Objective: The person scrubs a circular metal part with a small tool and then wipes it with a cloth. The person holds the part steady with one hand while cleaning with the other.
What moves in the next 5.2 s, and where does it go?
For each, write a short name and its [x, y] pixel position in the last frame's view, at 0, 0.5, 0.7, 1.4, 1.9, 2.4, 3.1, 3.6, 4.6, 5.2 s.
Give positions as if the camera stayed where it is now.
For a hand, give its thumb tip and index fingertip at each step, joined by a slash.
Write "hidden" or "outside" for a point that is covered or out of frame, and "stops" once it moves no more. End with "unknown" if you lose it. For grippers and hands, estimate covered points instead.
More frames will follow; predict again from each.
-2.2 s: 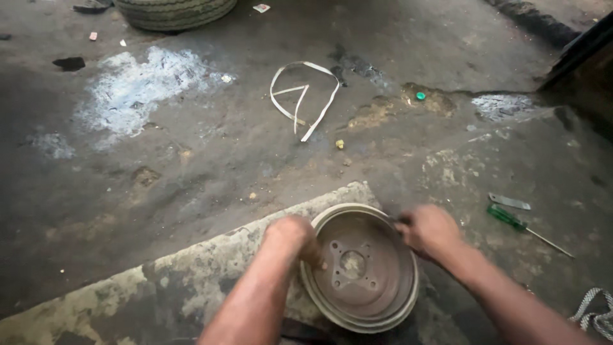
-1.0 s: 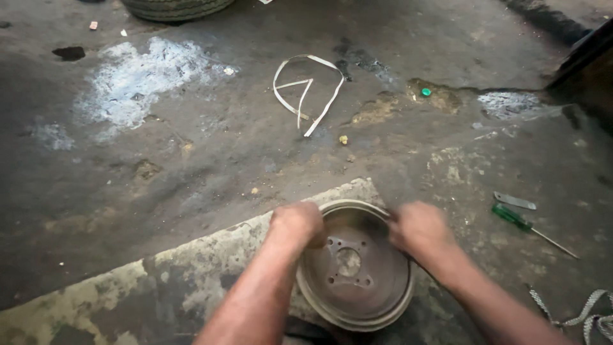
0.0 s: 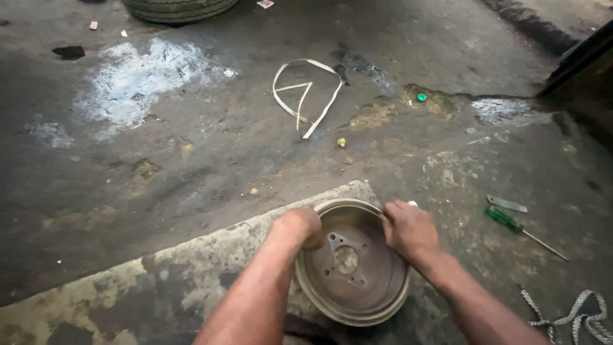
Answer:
round metal brake drum: [352, 263] [350, 262] [351, 263] [351, 263] [351, 261] [353, 266] [356, 266] [323, 226] [335, 220] [336, 217]
dark piece of abrasive cloth: hidden hidden hidden hidden hidden hidden [389, 209] [420, 224] [378, 245] [374, 245]
left hand: [310, 241]/[307, 237] [308, 241]/[307, 236] [309, 240]/[306, 233] [311, 243]/[306, 233] [315, 239]/[306, 213] [317, 240]/[310, 217] [314, 245]/[310, 233] [306, 195]/[300, 183] [318, 184]/[320, 172] [320, 184]/[321, 171]
right hand: [384, 220]/[386, 215] [375, 214]/[377, 209] [394, 234]/[398, 228] [388, 225]/[392, 217] [379, 218]/[371, 203] [356, 212]/[343, 202] [398, 221]/[395, 212] [415, 232]/[414, 220] [372, 244]/[371, 231] [368, 240]/[370, 227]

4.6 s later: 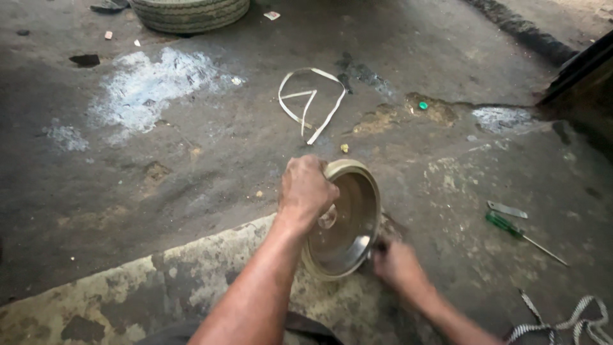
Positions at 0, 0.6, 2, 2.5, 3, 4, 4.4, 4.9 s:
dark piece of abrasive cloth: [380, 246] [376, 246] [387, 234] [384, 209] [388, 217] [328, 273] [363, 269] [370, 269]
left hand: [325, 184]/[327, 173] [327, 184]/[328, 172] [327, 187]/[328, 179] [331, 189]/[329, 178] [328, 186]/[329, 180] [336, 187]/[335, 176] [339, 195]/[335, 181] [329, 188]/[332, 177]
right hand: [374, 245]/[373, 233] [371, 242]/[373, 229] [381, 237]/[387, 236] [388, 210]/[387, 201] [389, 228]/[395, 228] [328, 269]/[332, 278] [358, 255]/[363, 270] [350, 267]/[351, 280]

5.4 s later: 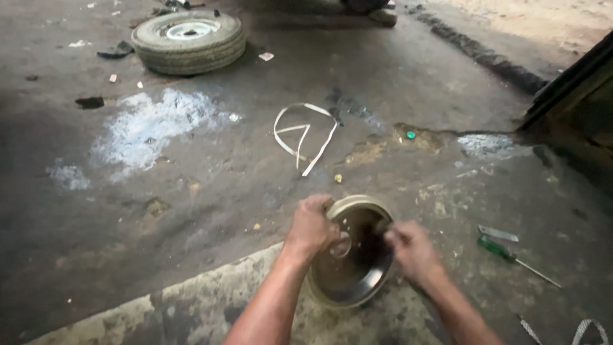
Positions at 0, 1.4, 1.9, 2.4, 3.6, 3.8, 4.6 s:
round metal brake drum: [351, 251] [354, 242] [357, 242] [355, 243] [358, 244] stops
dark piece of abrasive cloth: [385, 232] [377, 183] [392, 185] [371, 186] [373, 187] [393, 188] [402, 198]
left hand: [333, 222]/[333, 211] [334, 212]/[340, 204] [340, 211]/[339, 204] [340, 212]/[341, 206] [340, 212]/[345, 202] [340, 211]/[347, 200] [344, 212]/[344, 205]
right hand: [387, 231]/[387, 226] [371, 188]/[366, 180] [382, 186]/[379, 180] [366, 191]/[363, 183] [372, 196]/[366, 187] [386, 187]/[379, 185] [418, 191]/[419, 189]

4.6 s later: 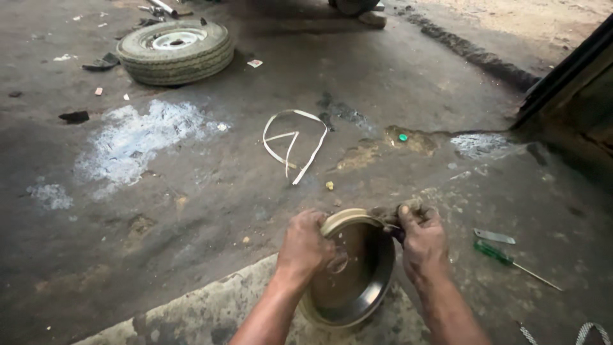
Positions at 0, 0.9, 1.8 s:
right hand: [405, 211]/[407, 208] [387, 218]/[393, 213] [374, 206]/[382, 204]

